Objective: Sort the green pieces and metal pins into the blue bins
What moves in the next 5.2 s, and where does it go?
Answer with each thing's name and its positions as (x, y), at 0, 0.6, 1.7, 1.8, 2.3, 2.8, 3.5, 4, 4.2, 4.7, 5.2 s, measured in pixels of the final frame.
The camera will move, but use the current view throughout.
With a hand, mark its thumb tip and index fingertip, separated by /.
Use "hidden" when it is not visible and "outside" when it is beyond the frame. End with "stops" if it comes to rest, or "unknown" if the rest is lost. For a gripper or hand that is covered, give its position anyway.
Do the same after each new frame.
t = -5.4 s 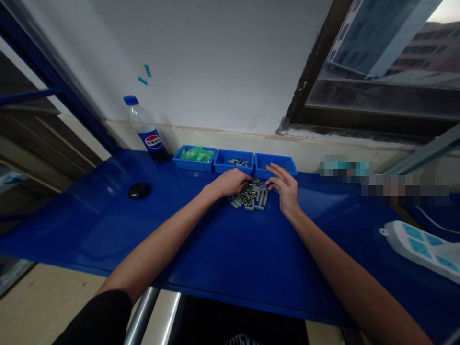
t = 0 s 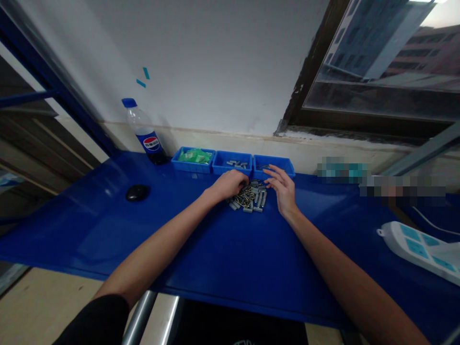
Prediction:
left hand: (241, 186)/(248, 187) (240, 185)/(252, 181) (251, 184)/(254, 180) (245, 187)/(251, 183) (242, 182)/(252, 182) (252, 177)/(256, 170) (254, 182)/(259, 182) (240, 186)/(250, 186) (236, 185)/(248, 183) (246, 180)/(256, 172) (253, 186)/(261, 186)
right hand: (269, 181)/(269, 167) (269, 180)/(267, 169) (266, 182)/(261, 177) (269, 180)/(266, 170) (268, 180)/(266, 170) (262, 182)/(259, 177) (274, 179)/(270, 170) (274, 180)/(271, 168) (274, 180)/(271, 169) (262, 182)/(258, 178) (281, 177)/(278, 168)

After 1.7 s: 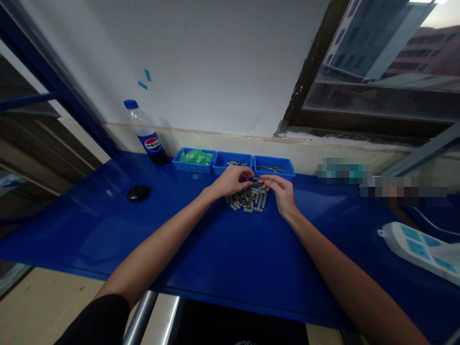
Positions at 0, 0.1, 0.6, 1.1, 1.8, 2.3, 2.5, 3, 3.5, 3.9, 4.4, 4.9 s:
left hand: (251, 185)/(254, 180) (245, 187)/(251, 184) (242, 183)/(252, 183) (252, 178)/(256, 170) (254, 182)/(259, 183) (240, 186)/(250, 186) (236, 185)/(248, 183) (247, 181)/(256, 173) (253, 186)/(261, 187) (246, 186)/(258, 183) (247, 184)/(258, 181) (254, 175)/(256, 170)
right hand: (266, 182)/(261, 177) (269, 180)/(266, 170) (268, 181)/(266, 171) (262, 183)/(259, 178) (274, 180)/(270, 171) (274, 181)/(271, 169) (274, 181)/(271, 169) (262, 183)/(258, 179) (281, 178)/(278, 169) (279, 179)/(275, 172) (276, 178)/(272, 175) (258, 184)/(259, 178)

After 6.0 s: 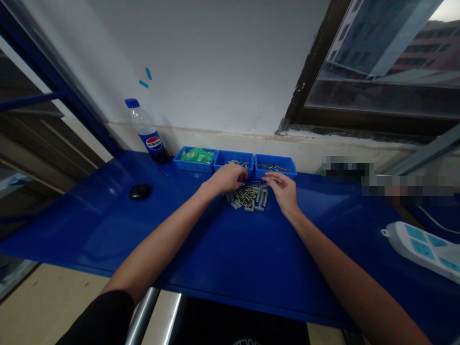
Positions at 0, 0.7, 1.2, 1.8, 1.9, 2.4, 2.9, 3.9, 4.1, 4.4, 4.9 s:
grey wall plug: hidden (259, 176) (255, 177) (245, 165) hidden hidden hidden hidden hidden hidden hidden
left hand: (239, 184)/(246, 181) (252, 176)/(261, 172) (254, 174)/(256, 173) (239, 171)/(246, 170) (238, 176)/(244, 176) (237, 179)/(243, 182) (256, 181)/(254, 180) (238, 183)/(244, 180) (237, 185)/(245, 183) (237, 184)/(248, 184) (251, 171)/(254, 169)
right hand: (266, 179)/(265, 175) (261, 181)/(261, 175) (257, 184)/(258, 179) (260, 182)/(259, 179) (260, 181)/(259, 180) (261, 181)/(259, 179) (257, 185)/(258, 180) (261, 181)/(260, 177) (261, 180)/(260, 178) (260, 181)/(260, 178) (256, 173)/(255, 171)

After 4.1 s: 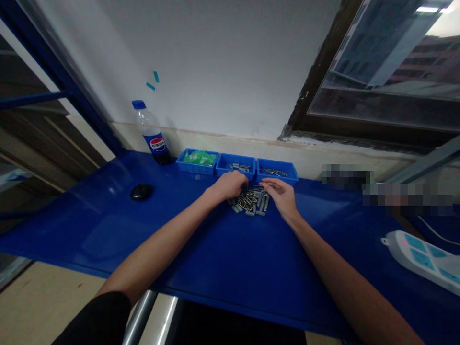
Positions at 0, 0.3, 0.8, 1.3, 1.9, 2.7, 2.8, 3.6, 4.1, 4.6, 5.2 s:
left hand: (239, 189)/(247, 187) (238, 187)/(249, 188) (254, 175)/(256, 174) (250, 184)/(260, 185) (250, 188)/(253, 193) (259, 173)/(263, 173) (260, 174)/(261, 171) (249, 189)/(254, 189) (250, 187)/(256, 188) (262, 178)/(261, 178) (248, 186)/(252, 184)
right hand: (263, 185)/(262, 182) (263, 185)/(262, 182) (259, 178)/(258, 176) (275, 166)/(274, 163) (273, 166)/(271, 164) (268, 175)/(265, 172) (268, 176)/(264, 173) (278, 169)/(277, 167) (277, 169)/(274, 167) (270, 174)/(267, 175) (273, 173)/(272, 173)

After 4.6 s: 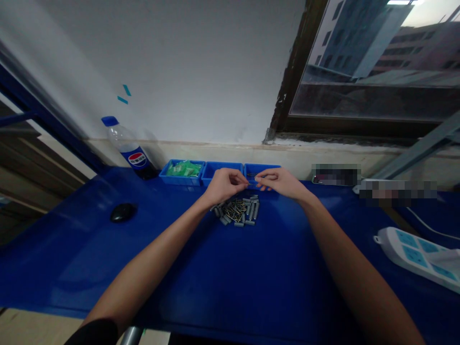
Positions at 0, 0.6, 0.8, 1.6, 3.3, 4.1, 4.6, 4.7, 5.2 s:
small metal screw: hidden hidden hidden hidden hidden (249, 182) (258, 181) hidden hidden
left hand: (248, 186)/(247, 186) (236, 194)/(240, 192) (231, 195)/(238, 193) (245, 179)/(248, 173) unknown
right hand: (256, 181)/(254, 181) (259, 180)/(259, 179) (265, 177)/(263, 173) (253, 187)/(248, 183) (258, 181)/(256, 179) (254, 183)/(254, 181) (259, 185)/(258, 184) (260, 189)/(259, 188) (258, 191)/(255, 187)

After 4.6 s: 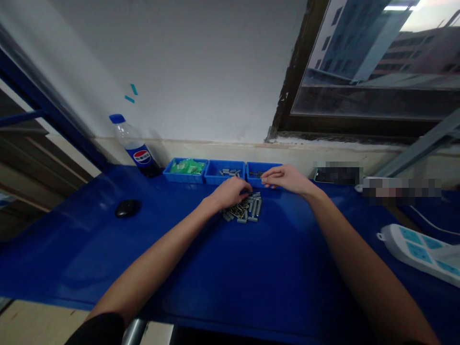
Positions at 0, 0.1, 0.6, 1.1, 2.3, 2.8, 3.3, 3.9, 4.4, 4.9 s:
left hand: (246, 194)/(252, 194) (245, 195)/(253, 195) (242, 191)/(253, 188) (255, 185)/(255, 182) (242, 195)/(248, 197) (241, 190)/(250, 191) (254, 184)/(250, 182) (238, 194)/(245, 193) (242, 191)/(249, 190) (256, 180)/(251, 181)
right hand: (262, 182)/(262, 182) (263, 186)/(262, 185) (262, 187)/(259, 185) (257, 185)/(256, 183) (265, 174)/(263, 171) (263, 177)/(260, 175) (261, 183)/(258, 180) (266, 170)/(265, 167) (263, 174)/(261, 173) (258, 183)/(255, 180)

